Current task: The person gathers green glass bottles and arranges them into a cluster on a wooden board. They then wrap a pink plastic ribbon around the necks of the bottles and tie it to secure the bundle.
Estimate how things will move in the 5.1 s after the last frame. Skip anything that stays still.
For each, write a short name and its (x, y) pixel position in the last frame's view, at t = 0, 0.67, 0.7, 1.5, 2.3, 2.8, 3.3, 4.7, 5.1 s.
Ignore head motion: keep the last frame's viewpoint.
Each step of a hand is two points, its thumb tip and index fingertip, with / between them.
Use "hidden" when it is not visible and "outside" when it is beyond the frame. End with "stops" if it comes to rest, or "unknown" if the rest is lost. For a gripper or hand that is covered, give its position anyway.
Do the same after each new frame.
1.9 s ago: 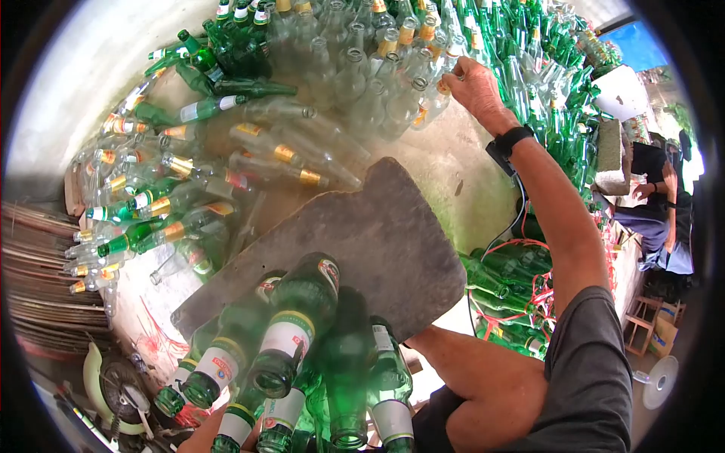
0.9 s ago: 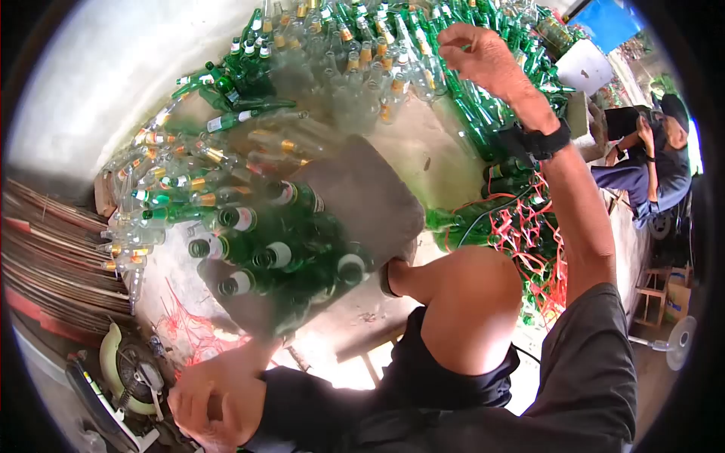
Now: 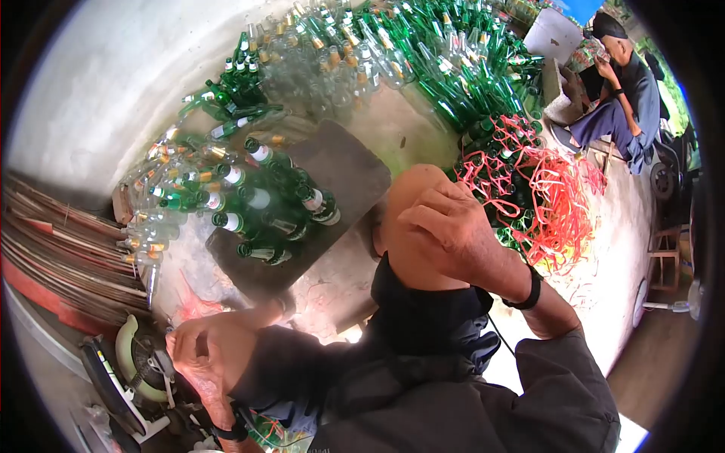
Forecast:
pink plastic ribbon: hidden hidden hidden hidden hidden (541, 210) (546, 209) (492, 258) (436, 231)
left hand: (209, 332)/(204, 327) (255, 295)/(246, 279) (257, 290)/(247, 274) (254, 301)/(249, 288) (276, 296)/(274, 285) (283, 302)/(283, 290) (296, 307)/(295, 298) (465, 284)/(473, 288) (374, 250)/(392, 246)
right hand: (417, 233)/(413, 223) (416, 229)/(410, 216) (414, 229)/(408, 216) (519, 183)/(517, 174) (544, 241)/(546, 238) (538, 219)/(543, 202) (536, 217)/(537, 219) (473, 319)/(469, 309) (520, 268)/(520, 267)

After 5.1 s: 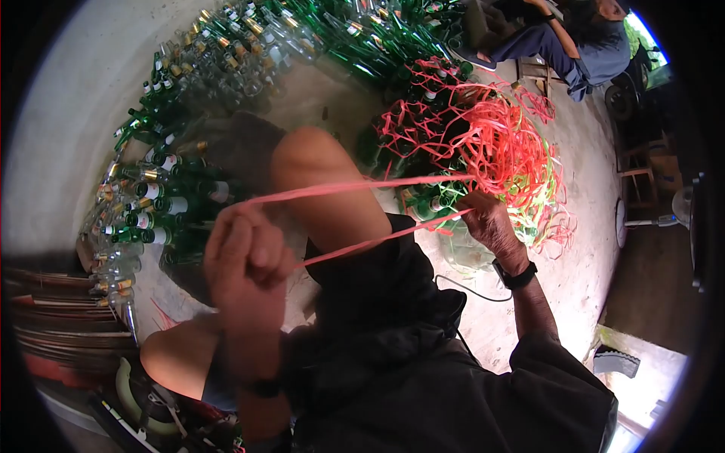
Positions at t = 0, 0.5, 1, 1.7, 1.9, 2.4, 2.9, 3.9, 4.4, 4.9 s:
pink plastic ribbon: (334, 188) (311, 193) (284, 187) (309, 317) (309, 317) (324, 326) (371, 319) (307, 249) (293, 268) (316, 281)
left hand: (238, 222)/(254, 213) (138, 270)/(147, 257) (121, 322)/(122, 309) (108, 403)/(107, 395) (111, 404)/(111, 397) (104, 436)/(109, 437) (272, 307)/(280, 275) (153, 351)/(168, 362) (306, 312)/(308, 305) (227, 342)/(230, 350)
right hand: (461, 207)/(462, 207) (463, 202)/(465, 200) (452, 216)/(455, 199) (450, 198)/(457, 202) (463, 187)/(470, 193) (479, 173)/(481, 176) (375, 265)/(378, 259) (419, 222)/(424, 218) (339, 319)/(341, 317) (411, 200)/(415, 197)

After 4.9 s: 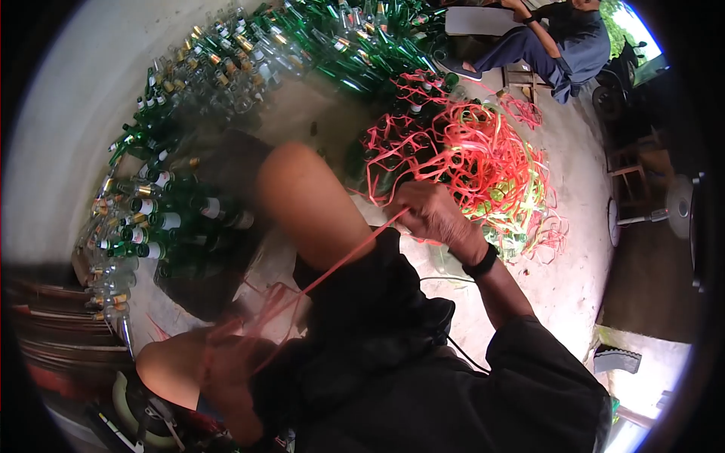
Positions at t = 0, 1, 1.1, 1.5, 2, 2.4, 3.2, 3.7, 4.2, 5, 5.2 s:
pink plastic ribbon: (304, 292) (249, 274) (227, 262) (199, 231) (251, 301) (260, 326) (263, 308) (219, 267) (254, 283) (243, 325) (244, 325)
left hand: (220, 353)/(223, 360) (136, 388)/(156, 400) (140, 393)/(159, 403) (168, 367)/(169, 356) (239, 344)/(251, 341) (188, 372)/(204, 381) (127, 398)/(138, 403) (146, 369)/(158, 356) (265, 337)/(270, 324) (149, 387)/(153, 376) (131, 401)/(133, 386)
right hand: (395, 211)/(399, 208) (446, 135)/(426, 139) (452, 119)/(424, 123) (411, 216)/(376, 230) (291, 342)/(298, 328) (335, 277)/(343, 272) (470, 149)/(466, 152) (379, 266)/(378, 256) (316, 346)/(323, 335) (393, 221)/(393, 215) (401, 211)/(399, 206)

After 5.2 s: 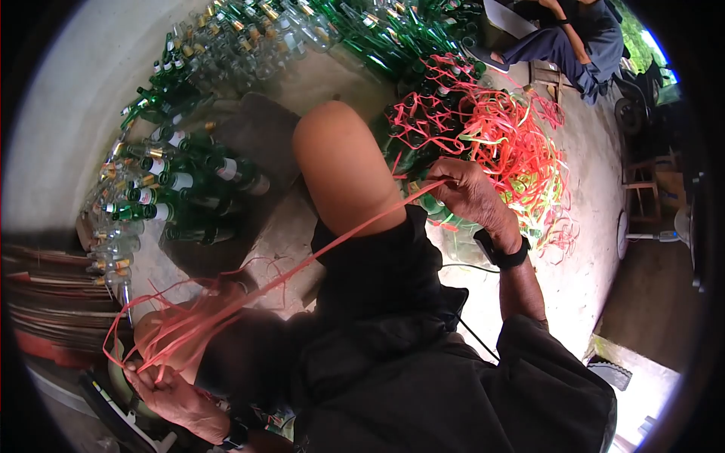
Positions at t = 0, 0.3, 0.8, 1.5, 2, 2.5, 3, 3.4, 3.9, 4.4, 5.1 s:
pink plastic ribbon: (255, 294) (244, 281) (178, 315) (186, 256) (269, 184) (290, 153) (251, 167) (237, 183) (220, 216) (267, 244) (235, 249)
left hand: (125, 372)/(128, 357) (121, 385)/(123, 378) (138, 360)/(154, 352) (219, 295)/(233, 288) (221, 185)/(240, 181) (277, 165)/(288, 165) (255, 166)/(271, 160) (251, 187)/(261, 172) (307, 236)/(301, 219) (284, 260)/(280, 246) (231, 281)/(243, 283)
right hand: (429, 189)/(427, 183) (441, 169)/(439, 168) (491, 10)/(432, 15) outside (298, 14)/(285, 30) (301, 89)/(302, 79) (273, 147)/(274, 147) (224, 157)/(241, 173) (269, 172)/(252, 174) (267, 212)/(252, 217) (262, 163)/(250, 160)

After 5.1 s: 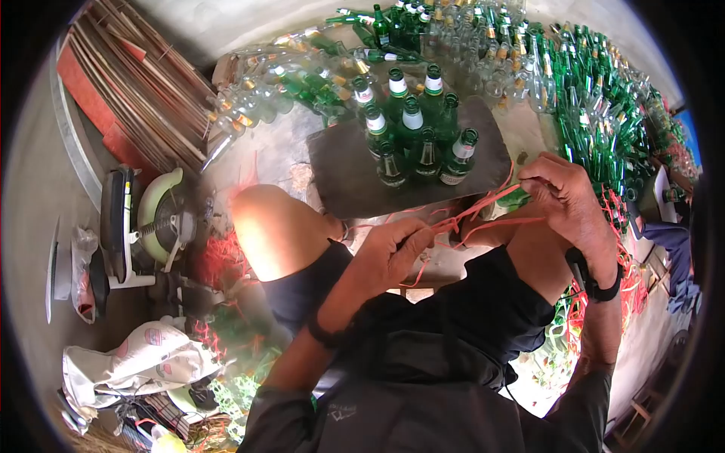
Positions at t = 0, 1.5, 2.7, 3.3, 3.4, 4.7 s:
pink plastic ribbon: (459, 219) (478, 50) (431, 222) (435, 230) (435, 227) (426, 237)
left hand: (429, 237)/(428, 246) (322, 78)/(326, 91) (350, 136)/(355, 142) (351, 149)/(350, 148) (352, 150)/(351, 147) (367, 169)/(374, 178)
right hand: (533, 186)/(530, 177) (510, 54)/(537, 77) (447, 111)/(461, 123) (442, 115)/(450, 126) (443, 115)/(450, 126) (467, 166)/(465, 168)

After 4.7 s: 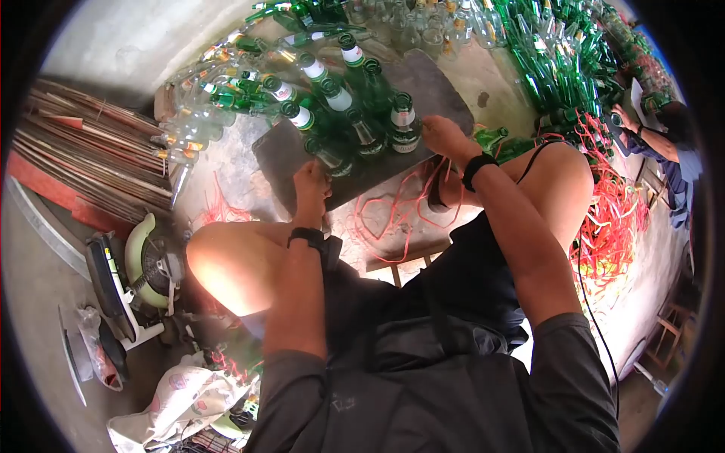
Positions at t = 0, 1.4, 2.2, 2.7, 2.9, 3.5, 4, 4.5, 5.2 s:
pink plastic ribbon: (397, 213) (396, 208) (389, 205) (390, 206) (397, 202) (393, 171) (408, 158) (403, 158) (411, 157)
left hand: (316, 161)/(326, 168) (343, 180)/(350, 180) (347, 182)/(352, 182) (351, 182)/(355, 181) (361, 180)/(366, 181) (415, 164)/(423, 164) (415, 153)/(423, 153) (418, 149)/(424, 151) (415, 154)/(416, 155)
right hand: (420, 126)/(420, 129) (455, 124)/(457, 122) (441, 172)/(439, 169) (431, 180)/(429, 174) (431, 182)/(430, 176) (449, 178)/(448, 173) (441, 196)/(438, 194) (421, 151)/(422, 164) (440, 141)/(439, 152)

